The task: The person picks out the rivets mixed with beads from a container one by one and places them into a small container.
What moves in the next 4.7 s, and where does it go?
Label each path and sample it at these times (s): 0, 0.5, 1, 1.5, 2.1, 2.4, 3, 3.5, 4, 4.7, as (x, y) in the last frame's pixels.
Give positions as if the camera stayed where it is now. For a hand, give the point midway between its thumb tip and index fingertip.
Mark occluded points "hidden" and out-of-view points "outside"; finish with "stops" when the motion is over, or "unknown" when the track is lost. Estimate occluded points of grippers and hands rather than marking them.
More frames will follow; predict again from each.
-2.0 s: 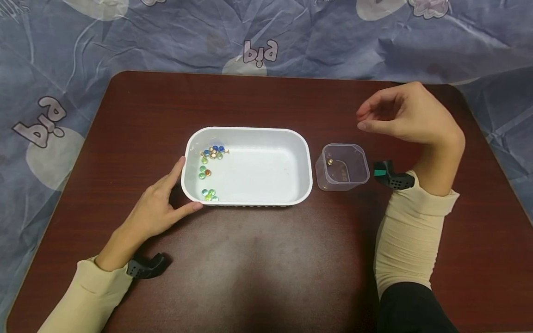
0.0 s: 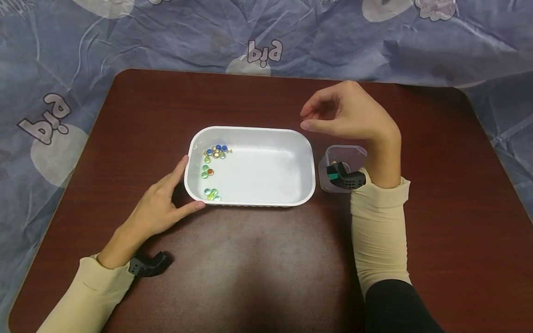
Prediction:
right hand: (310, 123) (293, 128) (278, 130) (261, 133) (243, 131) (232, 131) (225, 144) (225, 155) (223, 156) (224, 162)

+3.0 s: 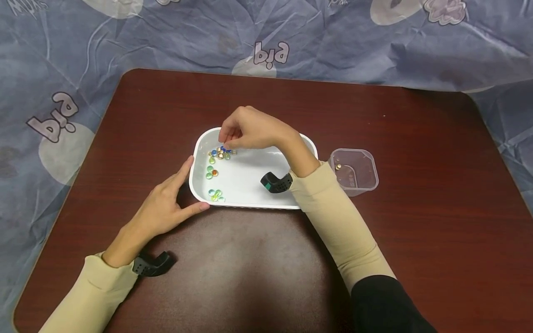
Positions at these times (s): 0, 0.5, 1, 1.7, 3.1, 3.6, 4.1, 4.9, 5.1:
right hand: (230, 146) (229, 156) (227, 158) stops

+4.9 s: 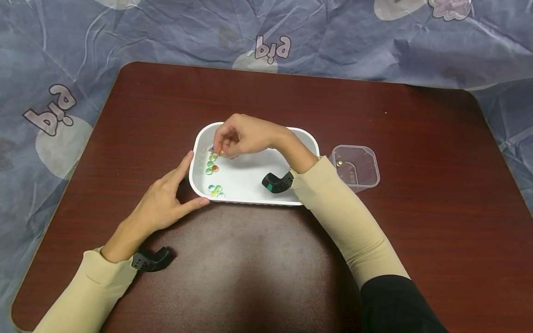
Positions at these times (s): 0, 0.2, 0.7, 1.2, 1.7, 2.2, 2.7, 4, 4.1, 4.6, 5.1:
small gold rivet: (220, 154) (220, 155) (223, 156) (226, 155) (229, 150) (241, 146) (258, 141) (304, 126) (307, 126) (330, 121) (346, 122)
right hand: (228, 154) (227, 157) (229, 159) (232, 158) (236, 152) (248, 149) (264, 143) (310, 130) (313, 130) (334, 124) (349, 126)

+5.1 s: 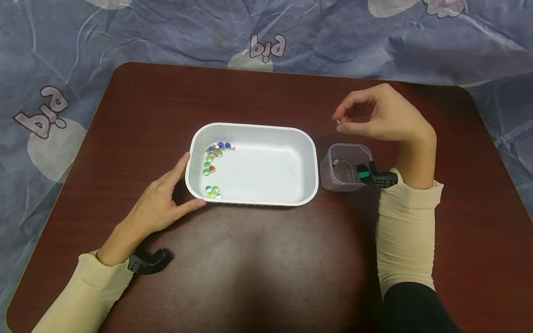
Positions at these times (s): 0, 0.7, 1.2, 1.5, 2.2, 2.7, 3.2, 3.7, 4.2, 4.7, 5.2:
small gold rivet: (339, 121) (363, 121) (332, 162) stops
right hand: (344, 125) (370, 126) (385, 127) (384, 127) (375, 124) (362, 126) (350, 129) (328, 127) (297, 123) (271, 120) (247, 121)

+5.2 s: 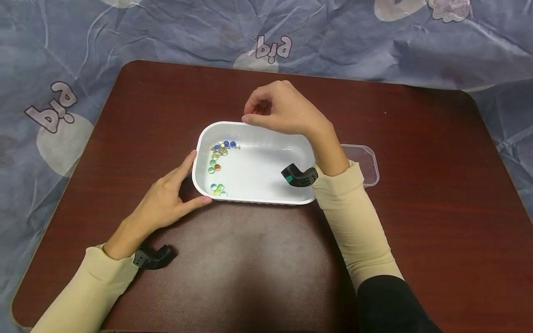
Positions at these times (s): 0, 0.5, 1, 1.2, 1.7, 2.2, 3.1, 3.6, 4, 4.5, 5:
right hand: (253, 120) (236, 121) (231, 139) (231, 144) (227, 151) (223, 152) (225, 154) (226, 153) stops

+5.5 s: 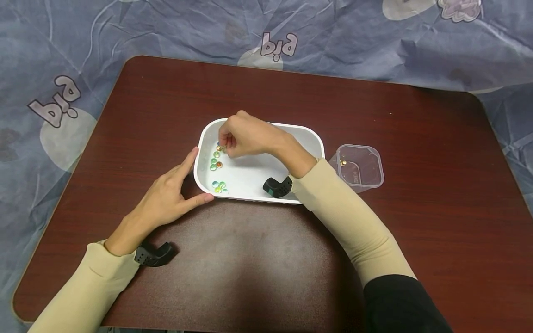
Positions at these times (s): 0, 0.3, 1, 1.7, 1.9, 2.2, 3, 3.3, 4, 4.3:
small gold rivet: (224, 149) (227, 143) (232, 138) (236, 134) (241, 132) (250, 129) (287, 125) (301, 124) (326, 119) (334, 119)
right hand: (235, 148) (237, 143) (240, 138) (244, 134) (249, 133) (258, 131) (294, 127) (309, 124) (333, 120) (341, 119)

